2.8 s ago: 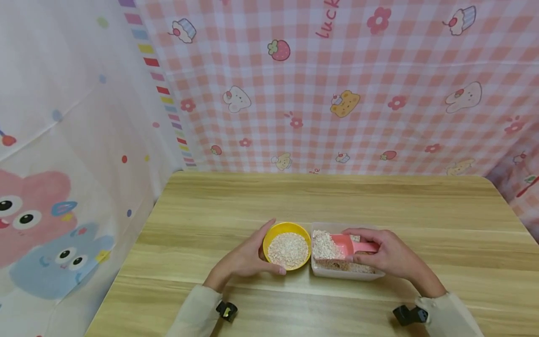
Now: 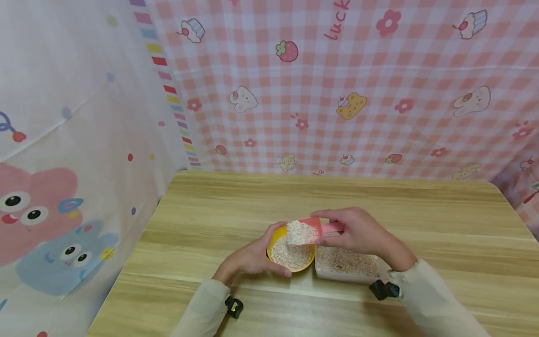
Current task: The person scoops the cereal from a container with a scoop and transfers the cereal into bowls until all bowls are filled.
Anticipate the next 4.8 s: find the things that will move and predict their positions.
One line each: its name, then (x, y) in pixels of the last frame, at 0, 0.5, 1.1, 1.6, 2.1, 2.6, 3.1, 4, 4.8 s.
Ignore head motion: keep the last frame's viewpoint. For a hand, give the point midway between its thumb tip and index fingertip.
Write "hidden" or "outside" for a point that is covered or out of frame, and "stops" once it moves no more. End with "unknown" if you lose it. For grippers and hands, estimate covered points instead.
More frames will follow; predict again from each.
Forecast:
pink plastic scoop: (312, 230) (308, 232) (309, 231) (311, 229) (313, 228) (316, 227) (325, 228) (366, 244) (371, 244)
right hand: (311, 228) (305, 228) (304, 227) (307, 226) (306, 228) (311, 226) (321, 228) (361, 241) (363, 243)

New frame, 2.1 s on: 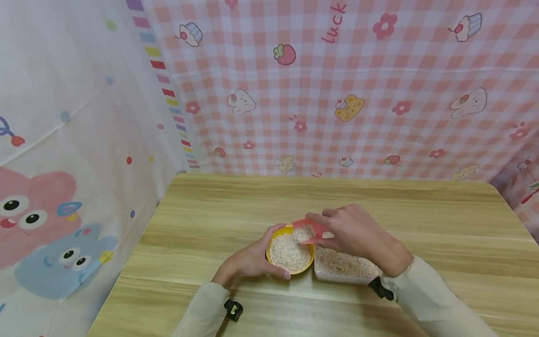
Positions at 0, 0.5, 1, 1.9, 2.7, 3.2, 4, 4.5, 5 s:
pink plastic scoop: (312, 230) (315, 229) (324, 230) (365, 245) (370, 246) (365, 245) (359, 245) (354, 245) (349, 257)
left hand: (286, 244) (286, 244) (286, 244) (286, 244) (286, 244) (286, 237) (312, 241) (320, 248) (319, 248)
right hand: (305, 230) (309, 228) (319, 230) (360, 243) (361, 244) (359, 243) (353, 241) (347, 242) (342, 253)

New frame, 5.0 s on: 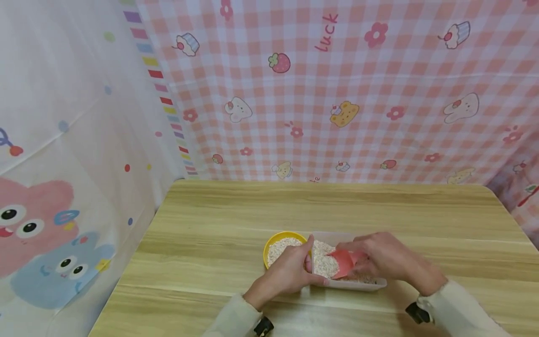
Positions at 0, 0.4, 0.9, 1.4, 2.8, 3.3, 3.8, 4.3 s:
left hand: (316, 252) (316, 252) (316, 253) (316, 252) (316, 252) (317, 252) (307, 247) (287, 239)
right hand: (339, 258) (333, 260) (337, 258) (341, 258) (341, 249) stops

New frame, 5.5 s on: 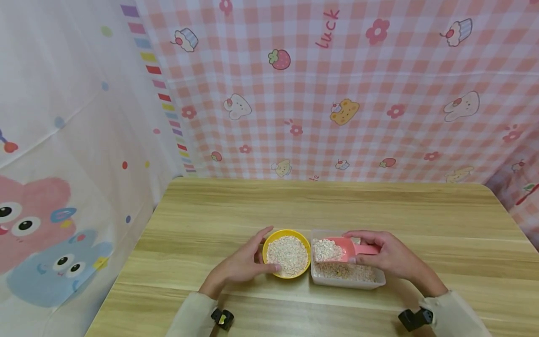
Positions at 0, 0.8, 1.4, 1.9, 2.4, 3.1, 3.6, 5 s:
pink plastic scoop: (342, 249) (342, 249) (342, 248) (336, 246) (327, 242) (318, 246) (314, 247) (301, 246)
right hand: (342, 244) (342, 244) (341, 243) (336, 241) (325, 239) (316, 242) (310, 243) (295, 245)

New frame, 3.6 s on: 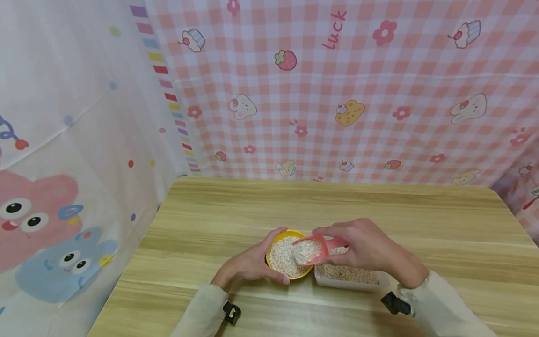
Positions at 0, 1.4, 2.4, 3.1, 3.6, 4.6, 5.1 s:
pink plastic scoop: (318, 248) (305, 247) (320, 240) (355, 245) (365, 260) (356, 266) (350, 266)
left hand: (286, 248) (286, 248) (286, 248) (286, 248) (286, 247) (313, 246) (320, 248)
right hand: (315, 244) (299, 246) (318, 239) (352, 243) (359, 255) (351, 264) (343, 263)

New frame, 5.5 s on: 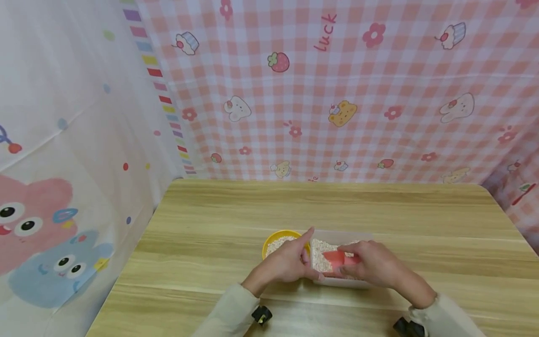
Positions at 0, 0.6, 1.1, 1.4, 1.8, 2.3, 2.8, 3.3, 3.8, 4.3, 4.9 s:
pink plastic scoop: (339, 261) (333, 252) (332, 253) (334, 255) (336, 254) (339, 253) (340, 251) stops
right hand: (333, 258) (327, 248) (328, 252) (331, 252) (334, 251) (338, 249) (339, 248) stops

